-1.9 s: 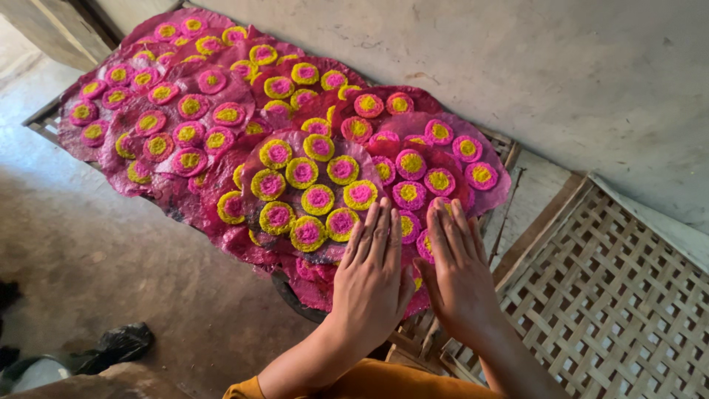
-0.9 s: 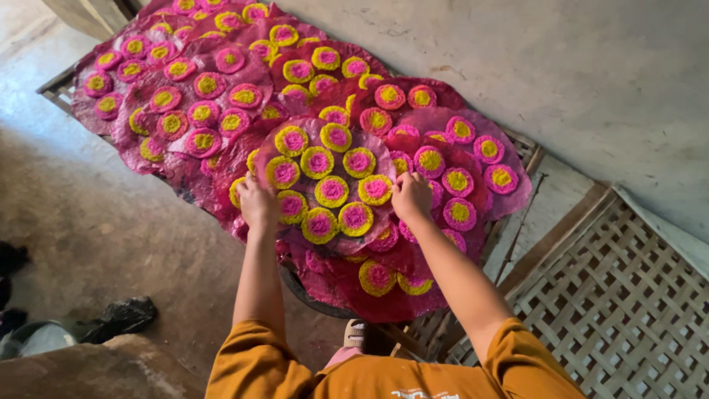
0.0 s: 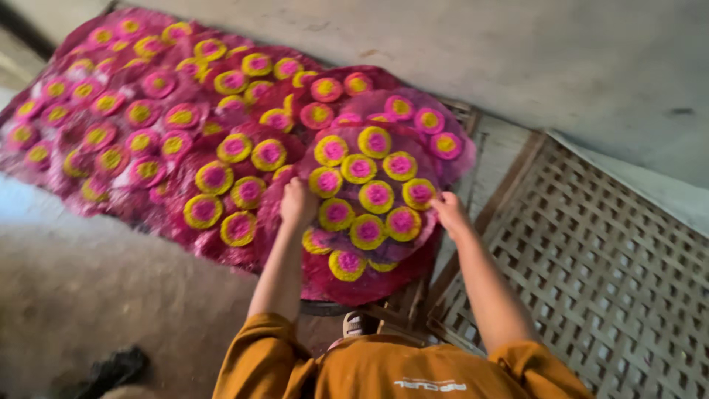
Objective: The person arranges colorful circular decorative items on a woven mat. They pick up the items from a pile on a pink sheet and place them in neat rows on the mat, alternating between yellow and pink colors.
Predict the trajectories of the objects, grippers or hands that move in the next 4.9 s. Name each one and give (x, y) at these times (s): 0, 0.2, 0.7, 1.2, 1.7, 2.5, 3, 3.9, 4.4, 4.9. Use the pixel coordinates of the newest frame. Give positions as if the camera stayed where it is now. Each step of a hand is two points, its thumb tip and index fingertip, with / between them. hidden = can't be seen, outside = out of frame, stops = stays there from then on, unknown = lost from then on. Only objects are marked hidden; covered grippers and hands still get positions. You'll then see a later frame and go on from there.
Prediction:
translucent pink printed plastic sheet: (369, 191) (357, 185) (445, 243) (487, 271) stops
yellow disc with pink center: (419, 194) (407, 186) (506, 228) (529, 266) (570, 211) (582, 150) stops
yellow disc with pink center: (374, 142) (363, 137) (455, 197) (474, 208) (463, 217) (574, 192) (577, 166) (610, 171) stops
yellow disc with pink center: (400, 166) (388, 161) (476, 210) (510, 238) (510, 238) (510, 238) (522, 244) (594, 198) (598, 185) (626, 186)
yellow disc with pink center: (358, 168) (347, 165) (440, 226) (475, 250) (475, 250) (475, 250) (475, 250) (478, 257) (480, 260) (591, 220)
yellow disc with pink center: (403, 224) (390, 218) (485, 267) (528, 308) stops
yellow disc with pink center: (377, 197) (365, 193) (457, 249) (510, 284) stops
yellow disc with pink center: (331, 151) (322, 148) (417, 202) (448, 234) stops
yellow disc with pink center: (368, 232) (356, 228) (451, 289) (506, 326) stops
yellow disc with pink center: (325, 182) (315, 180) (413, 235) (451, 274) stops
yellow disc with pink center: (337, 214) (325, 211) (421, 274) (478, 315) stops
left hand: (305, 190)/(299, 185) (291, 178)/(293, 169) (366, 221)/(376, 207) (465, 240)/(466, 223) (453, 218)/(441, 199) (582, 190)/(586, 150) (509, 240)/(507, 221) (500, 261)/(494, 234) (471, 260)/(462, 245) (581, 273)/(582, 241)
right hand: (428, 197)/(428, 194) (413, 190)/(415, 191) (515, 233)/(515, 221) (502, 265)/(509, 258) (568, 202)/(567, 194) (574, 178)/(550, 179) (576, 163)/(580, 152) (602, 197)/(603, 185) (600, 179)/(616, 169) (589, 227)/(588, 222)

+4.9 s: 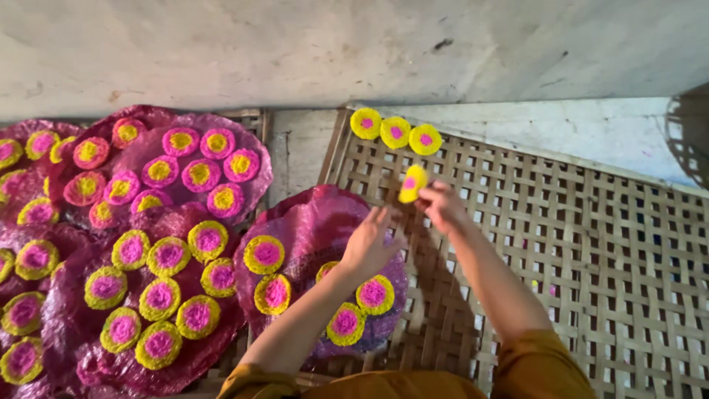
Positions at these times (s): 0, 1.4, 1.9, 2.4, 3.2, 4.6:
yellow disc with pink center: (413, 184) (453, 150) stops
yellow disc with pink center: (374, 295) (365, 147) stops
yellow disc with pink center: (329, 274) (329, 274) (342, 289) (397, 181) (388, 158) (388, 158)
yellow disc with pink center: (264, 255) (264, 255) (264, 255) (264, 255) (314, 238) (415, 168)
yellow disc with pink center: (345, 324) (345, 324) (345, 324) (345, 324) (345, 324) (398, 233)
left hand: (401, 244)/(393, 213) (344, 277)/(338, 255) (352, 287)/(342, 265) (316, 238)/(312, 215) (320, 248)/(304, 236) (401, 258)/(389, 238)
right hand: (423, 189)/(423, 185) (372, 148)/(371, 145) (354, 189)/(363, 187) (402, 180)/(401, 163) (339, 227)/(332, 233) (408, 233)/(401, 225)

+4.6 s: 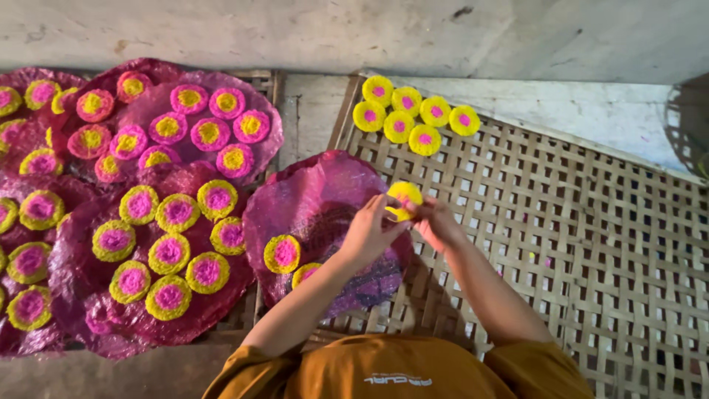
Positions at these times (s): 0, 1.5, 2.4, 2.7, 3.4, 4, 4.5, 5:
translucent pink printed plastic sheet: (327, 235) (327, 235) (321, 242) (265, 235) (225, 252) (222, 267) (257, 261) (142, 241)
yellow disc with pink center: (403, 201) (450, 153) stops
yellow disc with pink center: (281, 254) (318, 253) (357, 147) (362, 149) stops
yellow disc with pink center: (307, 276) (307, 276) (307, 276) (253, 284) (213, 303) (321, 286) (395, 160) (393, 153)
left hand: (405, 224)/(395, 205) (308, 258)/(299, 239) (257, 249)/(234, 231) (211, 243)/(197, 228) (211, 299)/(208, 285) (290, 287)/(284, 268) (206, 233)/(171, 215) outside/(16, 241)
right hand: (412, 203)/(405, 196) (335, 237)/(329, 240) (357, 144)/(363, 131) (359, 148)/(364, 131) (259, 300)/(254, 283) (331, 278)/(325, 266) (397, 160)/(407, 148) (383, 162)/(393, 150)

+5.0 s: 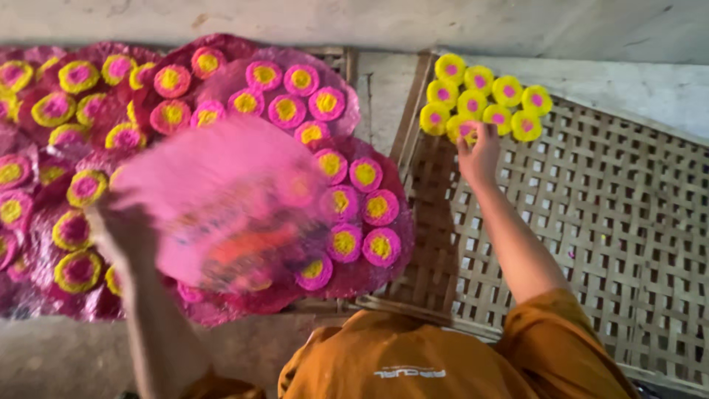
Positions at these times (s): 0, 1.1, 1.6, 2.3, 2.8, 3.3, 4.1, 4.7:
translucent pink printed plastic sheet: (222, 205) (158, 211) stops
pink disc with yellow center: (379, 207) (398, 191) (487, 152) (502, 148) stops
pink disc with yellow center: (364, 174) (363, 180) (414, 153) (521, 169) (521, 154) (529, 157) stops
pink disc with yellow center: (330, 166) (330, 166) (330, 166) (330, 166) (339, 170) (346, 172) (427, 155) (435, 149)
pink disc with yellow center: (381, 246) (381, 246) (381, 246) (381, 246) (381, 246) (381, 246) (392, 251) (447, 216)
left hand: (86, 207)/(116, 198) (356, 180)/(356, 165) (410, 155)/(405, 146) (445, 177)/(444, 162) (333, 181)/(324, 155) (347, 163)/(338, 158) (388, 253)/(384, 233) (435, 198)/(433, 189)
right hand: (454, 138)/(466, 125) (414, 179)/(409, 176) (485, 148)/(497, 141) (521, 169)/(520, 165) (521, 144)/(540, 140) (532, 132)/(551, 128) (430, 152)/(439, 140) (452, 212)/(444, 201)

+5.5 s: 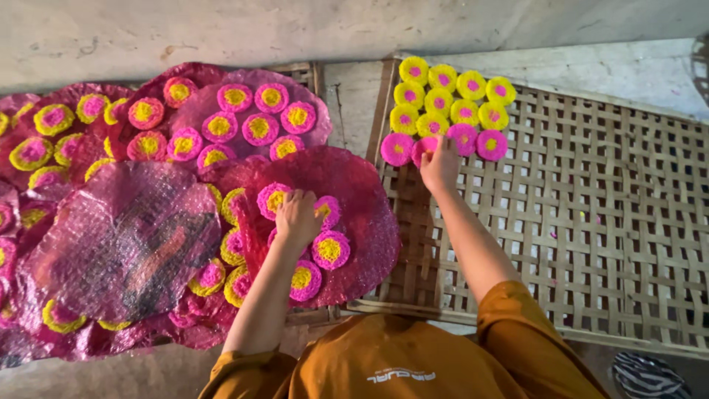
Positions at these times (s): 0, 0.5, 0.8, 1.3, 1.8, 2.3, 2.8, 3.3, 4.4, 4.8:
pink disc with yellow center: (323, 212) (438, 185) (453, 177) (450, 162) stops
pink disc with yellow center: (275, 201) (275, 201) (275, 201) (255, 209) (269, 182) (476, 190) (474, 171) (480, 165) stops
pink disc with yellow center: (330, 249) (330, 249) (330, 249) (330, 249) (330, 249) (330, 249) (335, 246) (344, 241) (388, 171) (389, 169)
pink disc with yellow center: (301, 279) (301, 279) (301, 279) (301, 279) (301, 279) (301, 279) (301, 279) (301, 279) (284, 261) (306, 264)
left hand: (324, 212)/(313, 201) (429, 186)/(420, 167) (441, 175)/(441, 162) (305, 185)/(295, 170) (286, 187)/(271, 176) (438, 197)/(429, 180) (332, 229)/(323, 209) (350, 244)/(339, 232) (292, 257)/(294, 228) (313, 278)/(305, 265)
right hand: (426, 152)/(438, 133) (445, 189)/(439, 185) (456, 180)/(455, 176) (446, 196)/(463, 183) (384, 214)/(386, 203) (479, 191)/(477, 184) (477, 170)/(489, 155) (379, 236)/(370, 230) (391, 170)/(399, 154) (349, 245)/(340, 253)

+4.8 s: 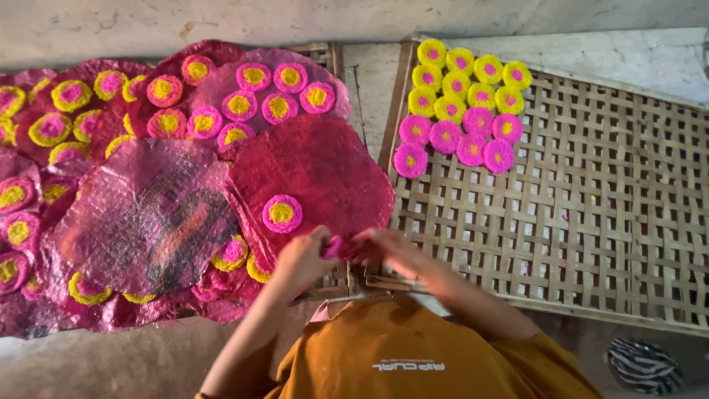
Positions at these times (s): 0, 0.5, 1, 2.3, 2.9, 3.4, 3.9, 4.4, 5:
dark red plastic sheet: (311, 191) (311, 191) (311, 191) (177, 182) (136, 193) stops
pink disc with yellow center: (331, 246) (399, 185) (406, 179) stops
pink disc with yellow center: (281, 213) (279, 207) (351, 221) (440, 155) stops
yellow disc with pink center: hidden hidden hidden (296, 164) (296, 164) (296, 164) (381, 176) (393, 207) (400, 193)
yellow disc with pink center: hidden hidden hidden (313, 197) (313, 197) (313, 197) (331, 192) (348, 187) (388, 225)
left hand: (337, 260)/(328, 248) (274, 203)/(258, 181) (350, 233)/(339, 218) (71, 207)/(69, 199) (244, 165)/(241, 147) (326, 168)/(320, 151) (382, 188)/(375, 167) (338, 186)/(340, 171) (383, 220)/(377, 191)
right hand: (371, 229)/(361, 237) (400, 184)/(407, 169) (370, 209)/(357, 210) (445, 175)/(453, 165) (331, 179)/(336, 170) (376, 180)/(384, 167) (393, 174)/(384, 170) (396, 208)/(403, 193) (401, 221)/(391, 214)

